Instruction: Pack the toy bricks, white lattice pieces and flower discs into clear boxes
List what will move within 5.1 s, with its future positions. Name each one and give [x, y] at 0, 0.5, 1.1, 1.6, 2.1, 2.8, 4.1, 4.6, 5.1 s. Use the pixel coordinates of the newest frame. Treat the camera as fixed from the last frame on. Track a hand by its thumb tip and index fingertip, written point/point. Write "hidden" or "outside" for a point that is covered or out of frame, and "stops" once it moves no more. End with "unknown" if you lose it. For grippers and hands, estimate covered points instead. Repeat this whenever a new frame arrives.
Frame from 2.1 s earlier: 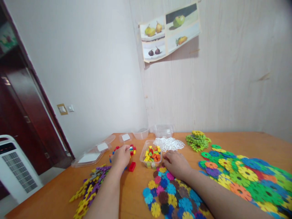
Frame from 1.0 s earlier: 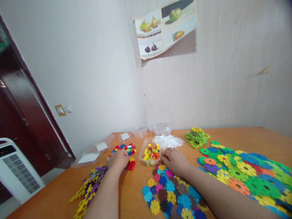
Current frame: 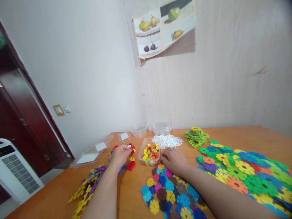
left hand: [131, 150]/[130, 150] [124, 152]/[125, 151] [124, 156]/[126, 154] [126, 153]/[129, 151] [123, 153]/[127, 151] [131, 143]/[131, 141] [138, 143]/[136, 142] [139, 136]/[139, 136] [131, 144]/[132, 144]

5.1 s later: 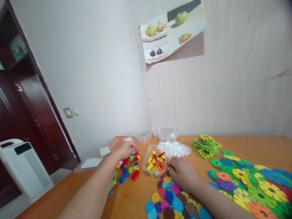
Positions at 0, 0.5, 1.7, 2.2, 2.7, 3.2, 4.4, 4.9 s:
left hand: [136, 151]/[136, 150] [133, 156]/[131, 157] [158, 152]/[160, 152] [154, 151]/[159, 154] [137, 146]/[140, 146] [133, 158]/[132, 160] [130, 152]/[128, 155] [125, 162]/[123, 165]

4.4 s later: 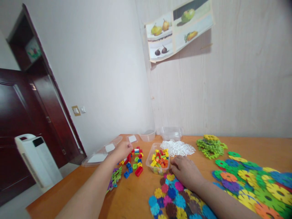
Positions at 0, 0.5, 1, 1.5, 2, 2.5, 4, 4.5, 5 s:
left hand: [134, 149]/[132, 152] [129, 159]/[127, 161] [139, 147]/[137, 150] [125, 159]/[124, 162] [126, 160]/[125, 162] [141, 144]/[141, 147] [140, 144]/[140, 143] [133, 153]/[134, 155] [143, 145]/[141, 145]
right hand: [174, 166]/[174, 171] [174, 166]/[174, 171] [174, 166]/[174, 171] [174, 166]/[174, 171] [174, 166]/[174, 171] [174, 166]/[174, 171] [175, 165]/[166, 151] stops

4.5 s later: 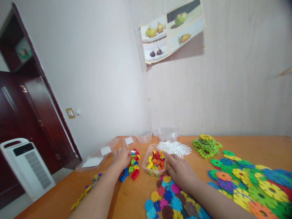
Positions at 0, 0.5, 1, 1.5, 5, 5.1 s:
left hand: [129, 156]/[131, 157] [139, 147]/[137, 147] [132, 157]/[133, 160] [134, 155]/[133, 157] [127, 159]/[125, 159] [127, 159]/[125, 159]

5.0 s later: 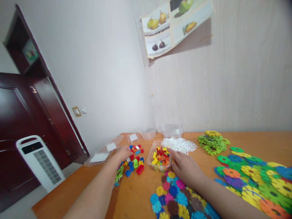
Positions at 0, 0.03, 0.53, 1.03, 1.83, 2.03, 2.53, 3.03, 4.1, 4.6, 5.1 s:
left hand: [132, 155]/[130, 155] [132, 155]/[130, 155] [139, 145]/[137, 147] unknown

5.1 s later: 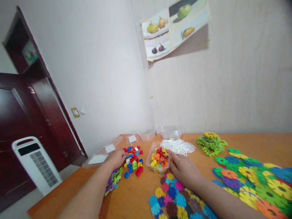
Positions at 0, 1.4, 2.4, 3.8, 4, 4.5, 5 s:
left hand: [127, 158]/[123, 160] [130, 153]/[126, 154] unknown
right hand: [172, 164]/[166, 150] [172, 164]/[166, 150] [175, 159]/[171, 148] [158, 170]/[161, 176] [158, 170]/[162, 176] [159, 171]/[159, 173] [159, 171]/[159, 174]

